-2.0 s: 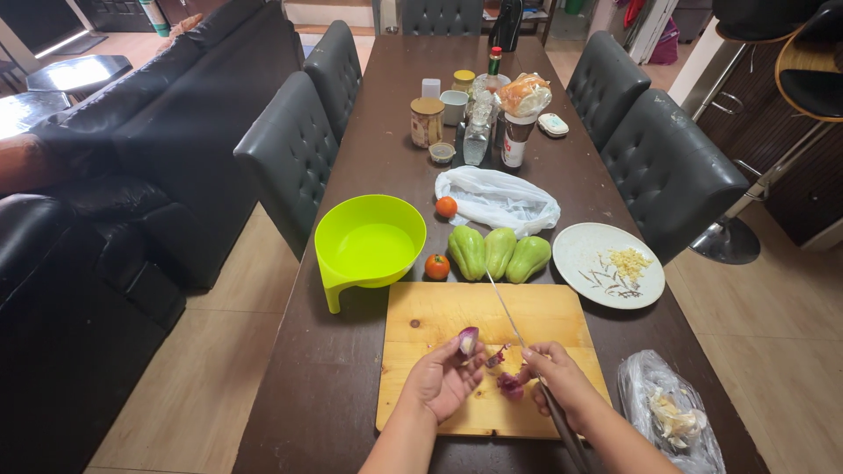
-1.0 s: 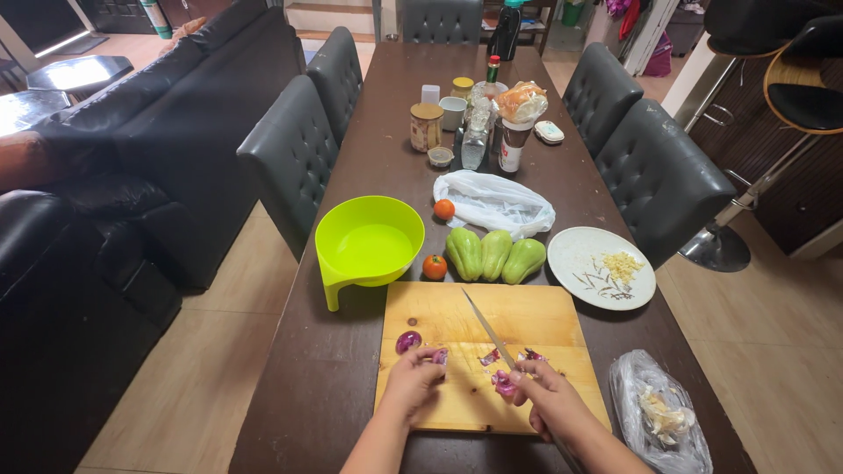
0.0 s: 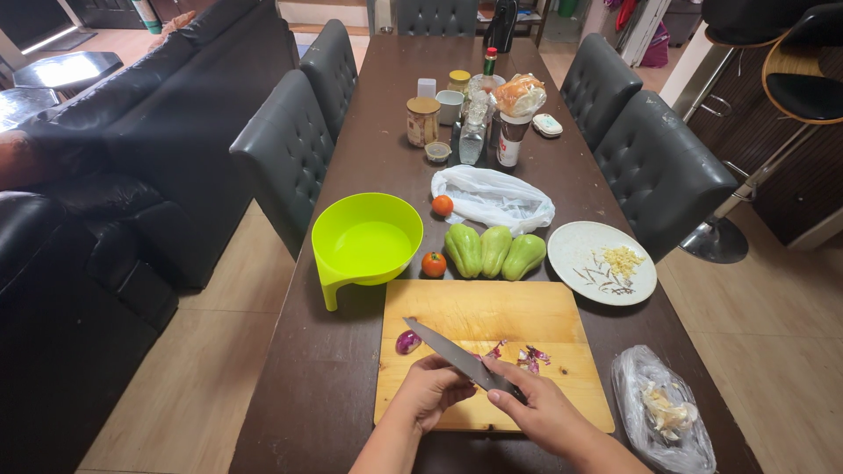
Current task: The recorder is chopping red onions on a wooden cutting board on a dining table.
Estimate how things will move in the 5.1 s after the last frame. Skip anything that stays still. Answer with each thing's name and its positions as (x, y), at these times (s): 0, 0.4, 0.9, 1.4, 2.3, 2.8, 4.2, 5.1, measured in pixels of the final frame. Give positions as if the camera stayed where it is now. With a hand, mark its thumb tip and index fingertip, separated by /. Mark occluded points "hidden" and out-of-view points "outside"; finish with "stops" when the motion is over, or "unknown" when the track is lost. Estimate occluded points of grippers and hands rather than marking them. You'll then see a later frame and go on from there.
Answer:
large kitchen knife: (472, 366) (471, 366) (475, 357) (510, 348) (469, 355) (469, 351) (508, 345) (517, 357)
left hand: (466, 371)/(470, 359) (469, 362)/(472, 353) (470, 361)/(472, 355) (464, 361)/(468, 340) (459, 349)/(471, 346) (457, 351)/(471, 348) (473, 361)/(476, 347) (470, 378)/(458, 337)
right hand: (492, 396)/(486, 362) (492, 396)/(485, 355) (493, 389)/(487, 357) (521, 360)/(509, 351) (490, 384)/(484, 343) (488, 378)/(481, 339) (516, 355)/(504, 339) (524, 359)/(525, 353)

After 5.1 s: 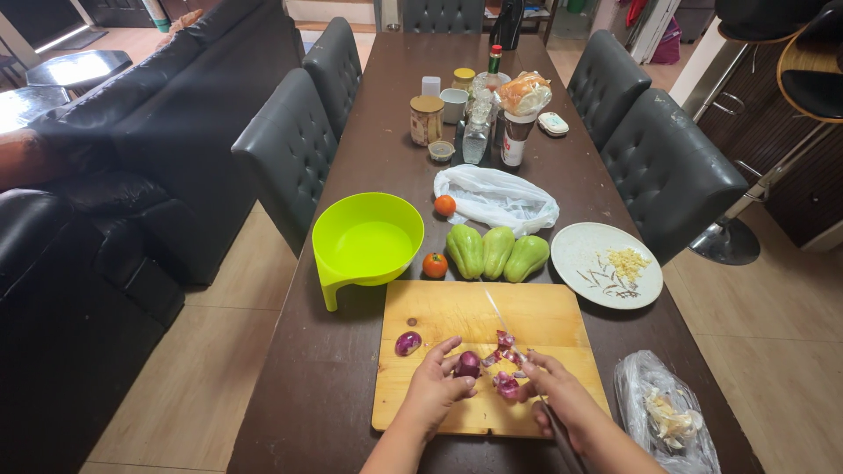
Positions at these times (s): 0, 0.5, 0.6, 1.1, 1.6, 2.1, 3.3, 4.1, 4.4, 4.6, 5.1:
large kitchen knife: (519, 361) (475, 365) (476, 365) (481, 351) (511, 344) (519, 352) (551, 381) (569, 392) (579, 402) (552, 408) (484, 408)
red onion half: (466, 365) (484, 361) (486, 361) (474, 373) (486, 360) (423, 371) (419, 379) (419, 379) (419, 379) (419, 379) hidden
left hand: (471, 382)/(459, 340) (486, 377)/(481, 359) (486, 378)/(481, 360) (491, 375)/(484, 357) (489, 373)/(483, 354) (429, 377)/(420, 368) (503, 363)/(522, 327) (517, 371)/(547, 340) (497, 363)/(500, 322) (515, 358)/(521, 342) (442, 383)/(442, 353)
right hand: (526, 364)/(527, 357) (493, 396)/(494, 354) (492, 396)/(495, 353) (494, 382)/(493, 349) (521, 357)/(510, 347) (526, 355)/(524, 369) (562, 414)/(568, 338) (582, 399)/(556, 385) (597, 420)/(571, 400) (572, 438)/(552, 410) (502, 429)/(497, 428)

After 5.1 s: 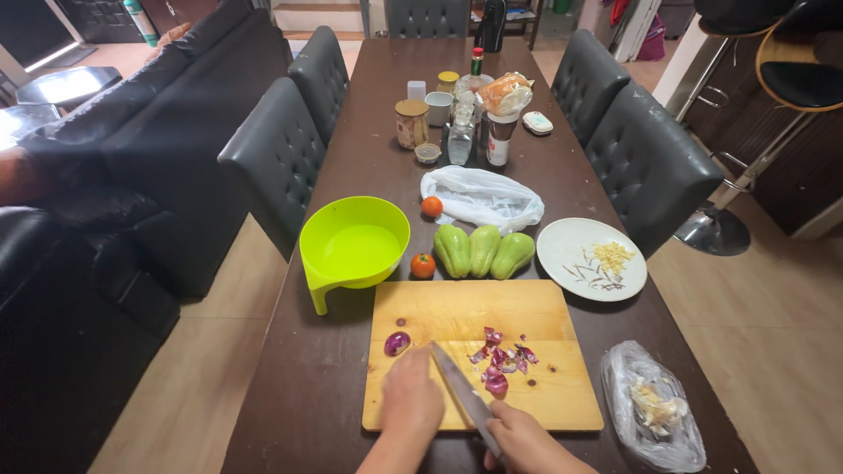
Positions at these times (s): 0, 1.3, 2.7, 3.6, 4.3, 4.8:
large kitchen knife: (472, 403) (483, 396) (531, 413) (700, 455) (716, 473) (684, 471)
red onion half: hidden (378, 364) (420, 368) stops
pile of red onion peels: (502, 361) (502, 361) (509, 368) (671, 414) (682, 401) (672, 399)
left hand: (427, 380)/(427, 351) (384, 371)/(361, 345) (506, 365)/(503, 350) (670, 404)/(666, 392) (672, 425)/(712, 397) (668, 395)/(648, 361)
right hand: (490, 422)/(485, 423) (496, 414)/(485, 407) (544, 437)/(544, 417) outside/(723, 472) outside outside

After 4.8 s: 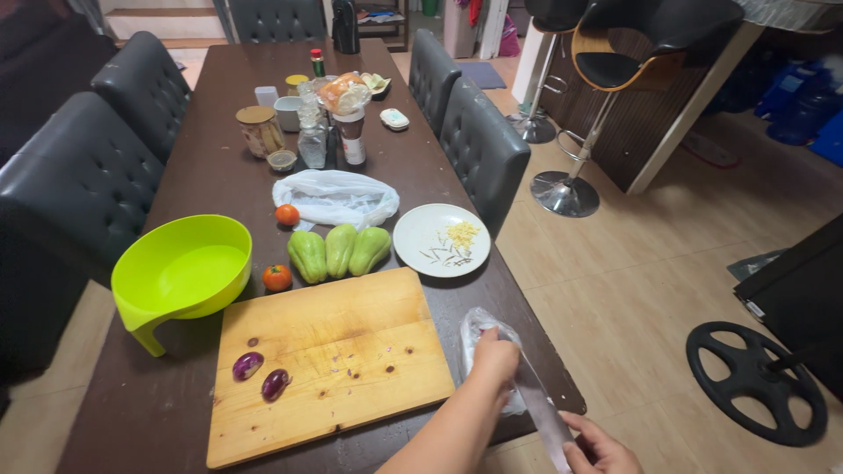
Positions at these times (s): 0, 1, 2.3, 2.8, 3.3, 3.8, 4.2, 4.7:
large kitchen knife: (543, 412) (405, 404) (563, 413) (540, 402) (559, 400) (578, 409) (571, 391) (514, 391)
left hand: (511, 350)/(498, 324) (385, 390)/(341, 362) (504, 357)/(494, 335) (464, 329)/(501, 339) (514, 395)/(540, 359) (506, 357)/(502, 331) (490, 377)/(492, 355) (269, 391)/(266, 378)
right hand: (567, 445)/(563, 416) (427, 437)/(421, 411) (599, 460)/(588, 429) (566, 435)/(562, 408) (600, 447)/(571, 420) (604, 450)/(609, 430) (592, 439)/(594, 422) unknown

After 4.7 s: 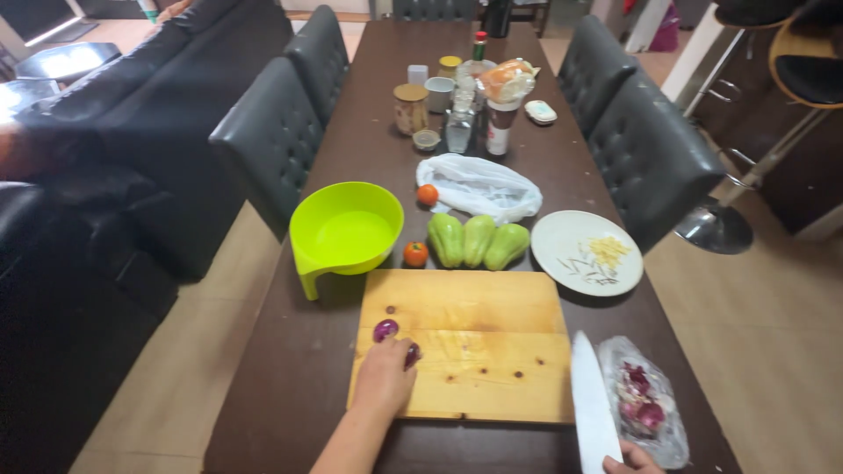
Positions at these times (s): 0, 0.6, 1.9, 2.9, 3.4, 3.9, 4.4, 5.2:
large kitchen knife: (627, 429) (543, 403) (558, 406) (479, 357) (483, 357) (478, 364) (508, 364) (570, 379)
red onion half: (411, 354) (475, 361) (479, 359) (492, 356) (495, 361) (491, 373) (449, 367) (435, 355)
left hand: (406, 362)/(404, 349) (469, 361)/(471, 358) (474, 360)/(475, 354) (488, 361)/(484, 350) (488, 372)/(487, 357) (484, 375)/(485, 365) (449, 375)/(446, 357) (554, 374)/(553, 369)

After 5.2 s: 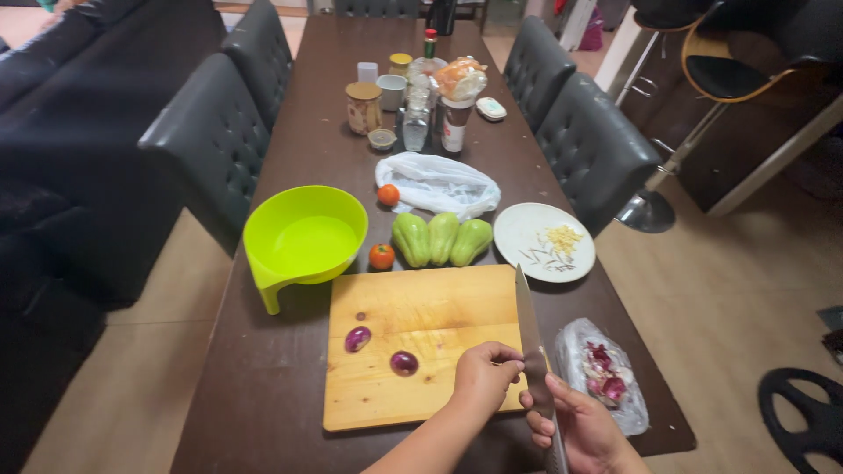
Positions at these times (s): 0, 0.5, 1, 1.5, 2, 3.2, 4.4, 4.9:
large kitchen knife: (536, 369) (653, 384) (651, 374) (548, 368) (492, 361) (485, 334) (475, 319) (475, 331)
red onion half: (403, 362) (403, 362) (403, 362) (417, 355) (432, 347) (441, 324) (433, 326) (433, 329)
left hand: (521, 366)/(520, 361) (615, 348)/(617, 344) (646, 381)/(634, 350) (422, 363)/(420, 337) (438, 359)/(422, 347) (429, 333)/(437, 329) (428, 334)/(433, 321) (426, 335)/(434, 322)
right hand: (553, 376)/(530, 379) (664, 376)/(644, 385) (662, 367)/(645, 378) (561, 382)/(555, 382) (503, 390)/(502, 391) (509, 351)/(513, 347) (494, 329)/(503, 329) (497, 347)/(503, 344)

